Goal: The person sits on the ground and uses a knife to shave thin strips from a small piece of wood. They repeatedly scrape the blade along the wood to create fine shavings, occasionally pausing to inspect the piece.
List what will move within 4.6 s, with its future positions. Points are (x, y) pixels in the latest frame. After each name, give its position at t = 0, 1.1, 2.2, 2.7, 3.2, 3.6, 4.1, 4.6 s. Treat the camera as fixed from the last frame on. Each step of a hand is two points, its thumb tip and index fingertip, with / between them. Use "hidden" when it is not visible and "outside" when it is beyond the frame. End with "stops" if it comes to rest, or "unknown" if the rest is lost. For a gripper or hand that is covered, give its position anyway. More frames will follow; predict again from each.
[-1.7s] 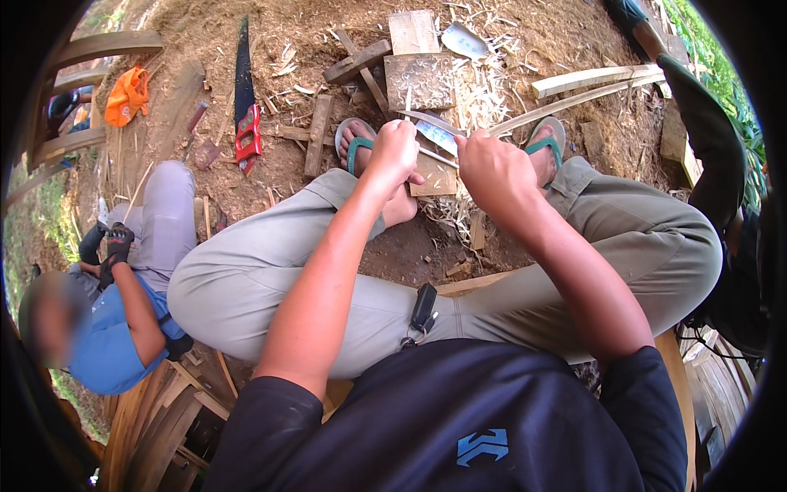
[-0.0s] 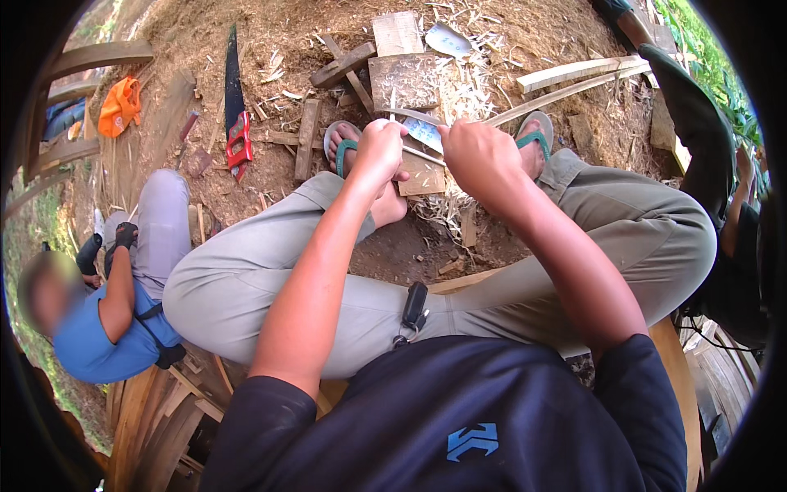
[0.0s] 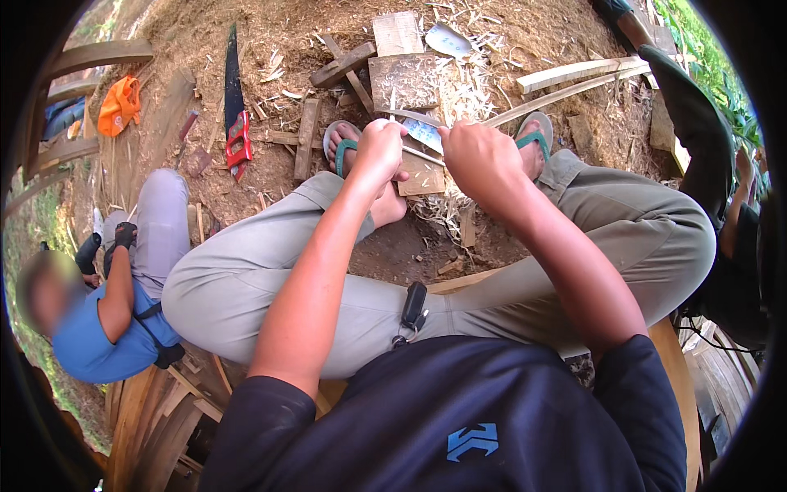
knife with curved blade: (417, 116) (416, 115) (417, 115) (423, 103) (416, 115) (422, 106) (416, 119) (415, 91)
right hand: (444, 135)/(463, 147) (453, 145)/(456, 147) (454, 161)/(453, 152) (447, 132)/(454, 138) (449, 142)/(459, 147) (447, 129)/(459, 140) (445, 143)/(458, 151) (440, 112)/(457, 127)

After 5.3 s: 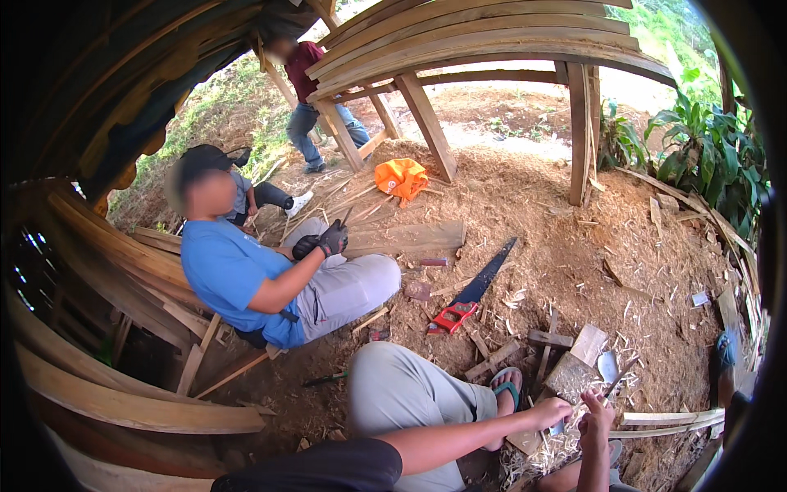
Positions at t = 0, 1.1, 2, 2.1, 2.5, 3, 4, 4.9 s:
knife with curved blade: (619, 378) (642, 372) (593, 358) (590, 362) (590, 368) (595, 368) (608, 368) (612, 362)
thin whittled wooden stick: (575, 407) (571, 365) (567, 358) (566, 366) (566, 366) (552, 331) (504, 268) (492, 276)
thin whittled wooden stick: (543, 424) (543, 424) (543, 424) (543, 424) (543, 424) (539, 430) (564, 347) (557, 359)
left hand: (572, 409)/(565, 422) (557, 359)/(550, 351) (556, 378)/(555, 389) (556, 383)/(554, 392) (552, 382)/(551, 392) (545, 358)/(543, 370) (522, 304)/(533, 298) (512, 304)/(524, 306)
right hand: (591, 392)/(594, 391) (609, 382)/(611, 387) (591, 382)/(581, 400) (594, 385)/(586, 403) (590, 393)/(587, 407) (539, 443)/(553, 438) (570, 382)/(580, 385) (564, 390)/(582, 389)

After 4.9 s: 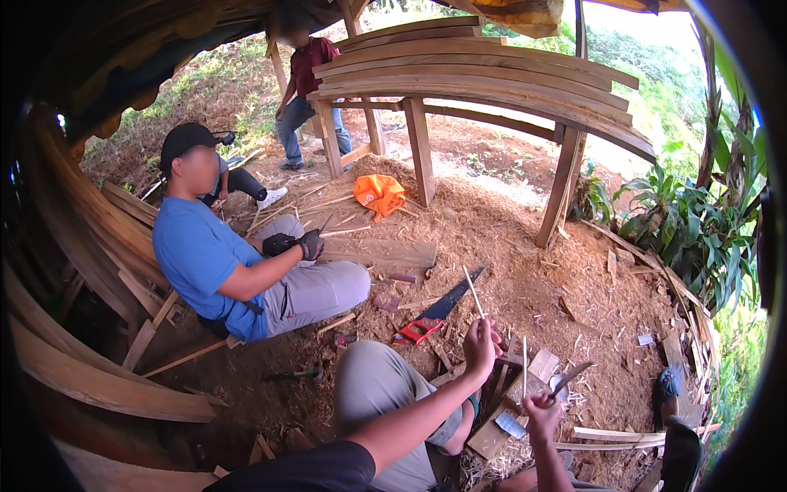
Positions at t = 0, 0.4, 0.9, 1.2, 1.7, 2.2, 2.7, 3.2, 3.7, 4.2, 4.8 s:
knife with curved blade: (569, 376) (533, 424) (518, 432) (528, 425) (548, 412) (522, 416) (524, 416) (522, 419) (522, 418) (533, 419) (523, 418)
thin whittled wooden stick: (473, 294) (484, 299) (496, 307) (524, 321) (525, 395) (523, 398) (518, 403) stops
thin whittled wooden stick: (525, 368) (498, 414) (483, 429) (484, 428) (484, 412) stops
left hand: (489, 319)/(497, 323) (489, 325)/(498, 332) (498, 336)/(504, 344) (509, 347)/(508, 357) (515, 404)/(513, 413) (514, 411)/(509, 419) (512, 413)/(508, 422) (515, 413)/(511, 427) (516, 413)/(511, 430) (516, 415)/(510, 427) (511, 416)/(505, 424)
right hand: (526, 399)/(542, 398) (498, 438)/(510, 437) (492, 450)/(502, 447) (497, 446)/(511, 446) (555, 431)/(555, 432) (528, 441)/(531, 438) (531, 439)/(535, 441) (529, 452)/(535, 443) (527, 439)/(532, 445) (543, 432)/(549, 445) (532, 436)/(536, 447)

